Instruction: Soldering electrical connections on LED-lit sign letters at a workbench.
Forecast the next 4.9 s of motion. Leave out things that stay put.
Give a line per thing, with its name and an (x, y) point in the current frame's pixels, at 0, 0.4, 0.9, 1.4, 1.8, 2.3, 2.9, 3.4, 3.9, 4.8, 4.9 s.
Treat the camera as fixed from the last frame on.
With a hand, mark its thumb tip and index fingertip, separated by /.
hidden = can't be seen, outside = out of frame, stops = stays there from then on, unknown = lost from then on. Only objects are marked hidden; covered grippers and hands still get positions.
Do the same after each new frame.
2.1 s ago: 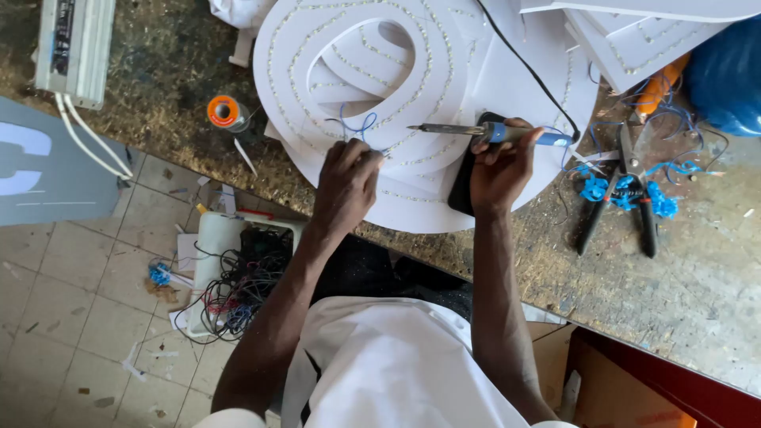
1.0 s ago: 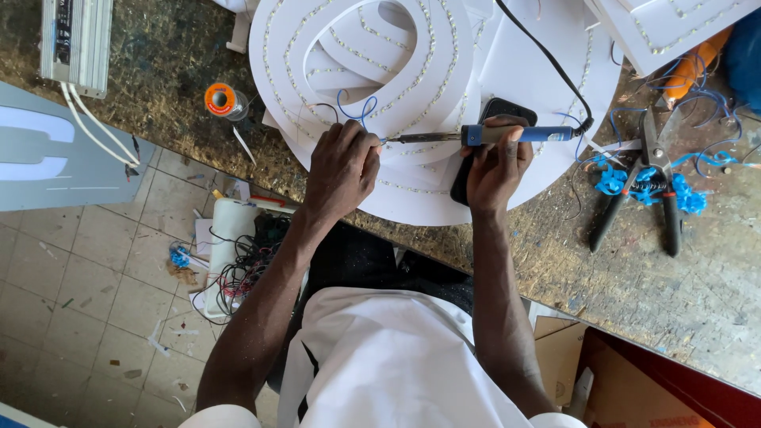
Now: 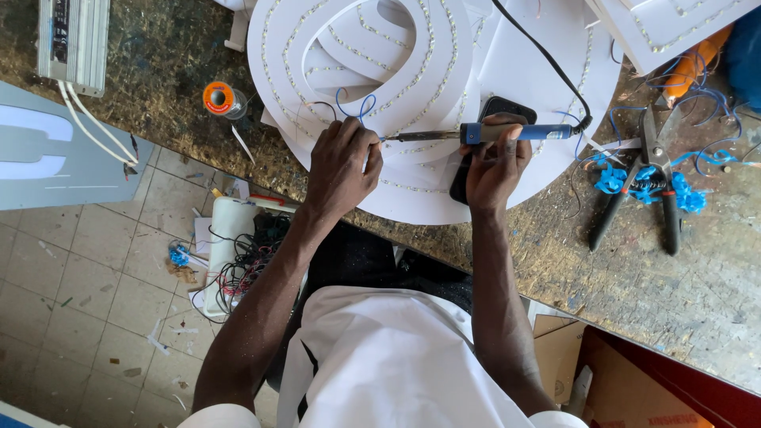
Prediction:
blue-handled soldering iron: (480, 133) (481, 132) (486, 130) (487, 129) (489, 129) (496, 126) (508, 129) (524, 136) (473, 122) (455, 116) (453, 119)
white LED letter O: (359, 49) (359, 49) (359, 49) (359, 49) (359, 49) (359, 49) (356, 58) (342, 45) outside outside outside
left hand: (375, 146)/(373, 149) (374, 145)/(372, 148) (374, 146)/(371, 149) (372, 147)/(370, 151) (374, 147)/(370, 151) (359, 154)/(353, 143) (309, 162)/(278, 149) (285, 136)/(296, 133) (345, 129)/(339, 116) (423, 201)/(438, 194) (392, 189)/(405, 179)
right hand: (520, 129)/(491, 126) (522, 128)/(492, 121) (530, 127)/(494, 118) (531, 126)/(498, 116) (535, 127)/(500, 115) (546, 127)/(509, 113) (561, 130)/(523, 116) (568, 137)/(537, 122) (471, 122)/(455, 108) (487, 122)/(469, 104) (486, 127)/(469, 110)

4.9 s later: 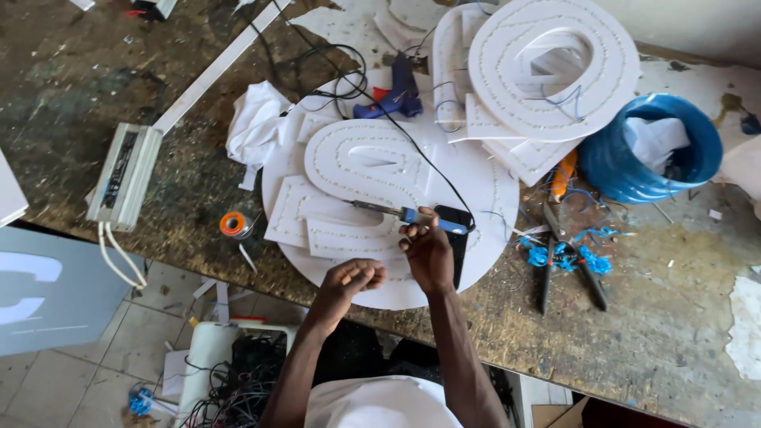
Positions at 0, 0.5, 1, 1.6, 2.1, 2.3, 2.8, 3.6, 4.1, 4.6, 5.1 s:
blue-handled soldering iron: (411, 216) (447, 213) (443, 217) (445, 219) (465, 221) (454, 220) (453, 219) (465, 222) (483, 216) (470, 224) (458, 229)
white LED letter S: (366, 188) (366, 188) (357, 196) (356, 202) (357, 208) (353, 208) (354, 198) (359, 199) (347, 172) (344, 182) (362, 148)
left hand: (372, 270)/(382, 263) (399, 263)/(384, 225) (359, 279)/(358, 244) (363, 284)/(364, 245) (320, 290)/(340, 268) (330, 273)/(331, 237) (392, 254)/(346, 205) (366, 286)/(366, 239) (342, 259)/(339, 230) (346, 211)/(351, 195) (351, 206)/(354, 193)
right hand: (435, 219)/(421, 209) (472, 219)/(457, 207) (471, 222)/(456, 212) (475, 223)/(457, 212) (493, 222)/(474, 210) (483, 221)/(464, 210) (480, 221)/(462, 211) (493, 220)/(474, 209) (512, 217)/(494, 203) (497, 223)/(478, 210) (487, 227)/(466, 216)

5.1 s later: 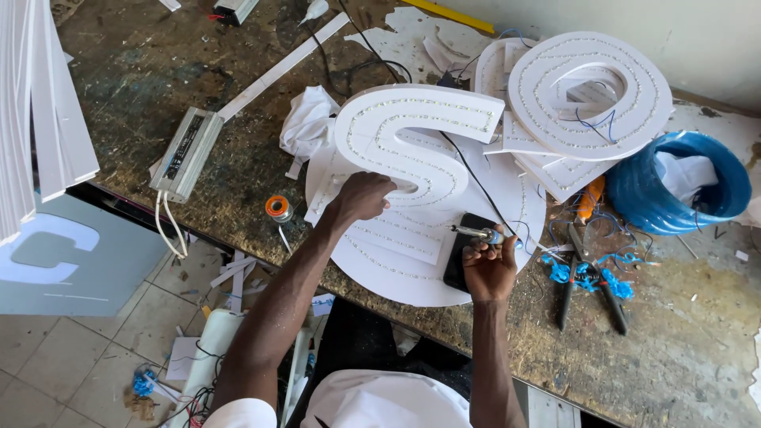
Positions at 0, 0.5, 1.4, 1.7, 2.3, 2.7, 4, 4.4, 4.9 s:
blue-handled soldering iron: (490, 237) (493, 235) (500, 240) (501, 241) (499, 246) (498, 244) (536, 251) (538, 254) (558, 259)
white LED letter S: (404, 155) (386, 145) (408, 158) (429, 157) (425, 170) (417, 158) (402, 157) stops
left hand: (389, 206)/(392, 194) (401, 199)/(398, 186) (428, 168)/(433, 159) (383, 204)/(360, 170) (372, 210)/(366, 206) (374, 211)/(361, 210) (384, 227)/(377, 216) (378, 229)/(376, 207) (380, 232)/(379, 210)
right hand: (518, 237)/(499, 224) (520, 238)/(501, 224) (525, 241)/(508, 226) (524, 241)/(507, 226) (524, 243)/(506, 229) (525, 243)/(505, 229) (539, 259)/(543, 251) (539, 255)/(541, 247) (515, 255)/(513, 253)

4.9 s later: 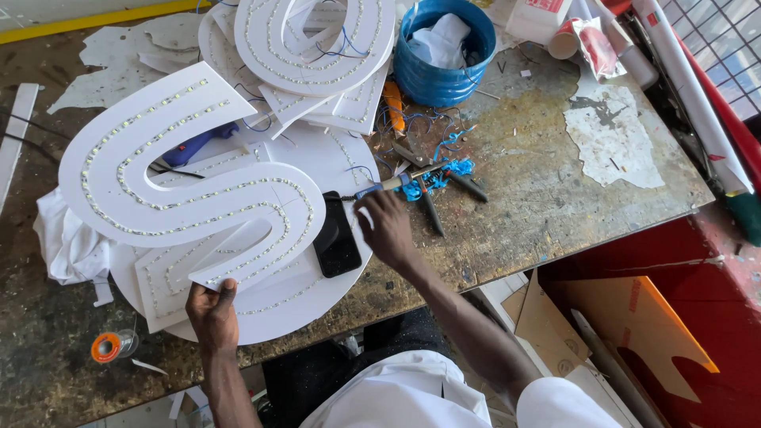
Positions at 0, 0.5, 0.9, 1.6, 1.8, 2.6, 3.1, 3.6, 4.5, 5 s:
blue-handled soldering iron: (390, 184) (390, 184) (390, 184) (390, 184) (390, 184) (390, 184) (390, 184) (386, 205) (386, 181) (387, 173)
white LED letter S: (194, 202) (166, 218) (207, 193) (213, 187) (213, 192) (234, 184) (238, 185) (227, 187) stops
tangled bright blue strip: (445, 174) (445, 174) (447, 172) (465, 168) (501, 167) (522, 162) (513, 165) stops
left hand: (232, 282)/(217, 262) (220, 295)/(203, 273) (243, 276)/(236, 267) (246, 268)/(233, 264) (249, 268)/(235, 265) (259, 264)/(248, 258) (263, 265)/(252, 254) (256, 273)/(246, 255) stops
right hand: (359, 210)/(356, 210) (432, 191)/(434, 185) (471, 172)/(467, 175) (482, 169)/(475, 169) (531, 168)/(529, 165) (501, 177)/(497, 168) (444, 177)/(441, 166) (386, 203)/(379, 205) (388, 198)/(368, 179) (441, 170)/(441, 154)

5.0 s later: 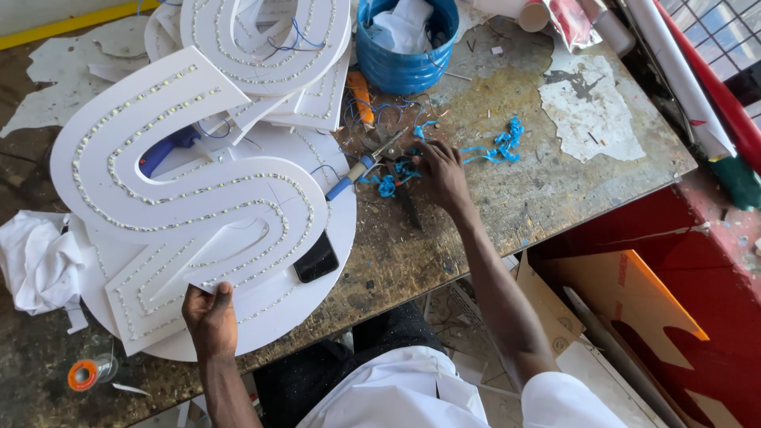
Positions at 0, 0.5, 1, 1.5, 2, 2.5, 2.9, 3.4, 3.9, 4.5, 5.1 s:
white LED letter S: (190, 199) (214, 175) (165, 172) (179, 167) (153, 173) (147, 175) (144, 177) (82, 175) (133, 198) (138, 180) (127, 180)
left hand: (227, 285)/(217, 266) (228, 262)/(216, 252) (181, 241)/(173, 233) (148, 234)/(149, 225) (138, 241)/(149, 242) (136, 241)/(146, 243) (137, 240)/(141, 233) (31, 256)/(29, 257) (20, 218)/outside (114, 254)/(120, 241) (110, 255)/(124, 252)
right hand: (414, 159)/(413, 142) (342, 200)/(340, 168) (257, 166)/(254, 148) (249, 159)/(246, 152) (221, 151)/(220, 143) (220, 150)/(226, 145) (212, 155)/(214, 148) (162, 261)/(160, 245) (222, 173)/(206, 148) (208, 161)/(190, 138) (193, 171)/(194, 131)

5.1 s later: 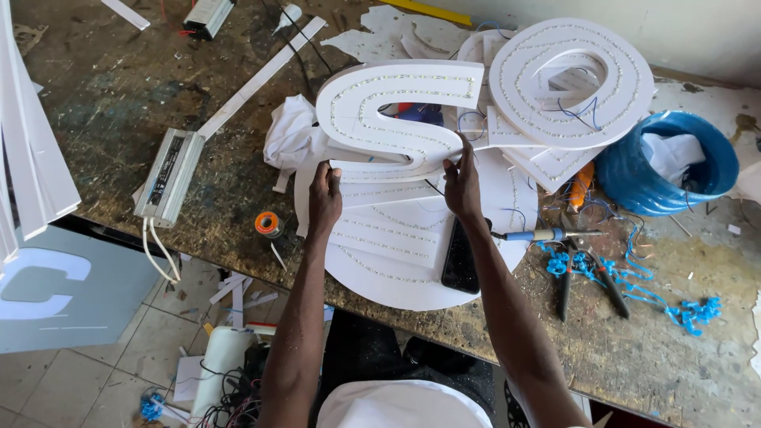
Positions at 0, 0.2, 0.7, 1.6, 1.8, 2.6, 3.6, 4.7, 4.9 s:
white LED letter S: (390, 131) (390, 128) (427, 115) (533, 193) (476, 204) (464, 190) (489, 162) (425, 158) (424, 161)
left hand: (334, 168)/(337, 171) (336, 169)/(338, 176) (354, 174)/(358, 165) (440, 223)/(445, 216) (397, 237)/(385, 248) (381, 228)/(389, 217) (395, 222)/(401, 204) (359, 217)/(363, 203) (359, 220)/(361, 206)
right hand: (443, 157)/(458, 130) (446, 155)/(460, 132) (491, 168)/(487, 151) (588, 271)/(586, 255) (524, 274)/(522, 261) (530, 264)/(535, 245) (566, 242)/(566, 214) (475, 263)/(478, 240) (464, 265)/(459, 255)

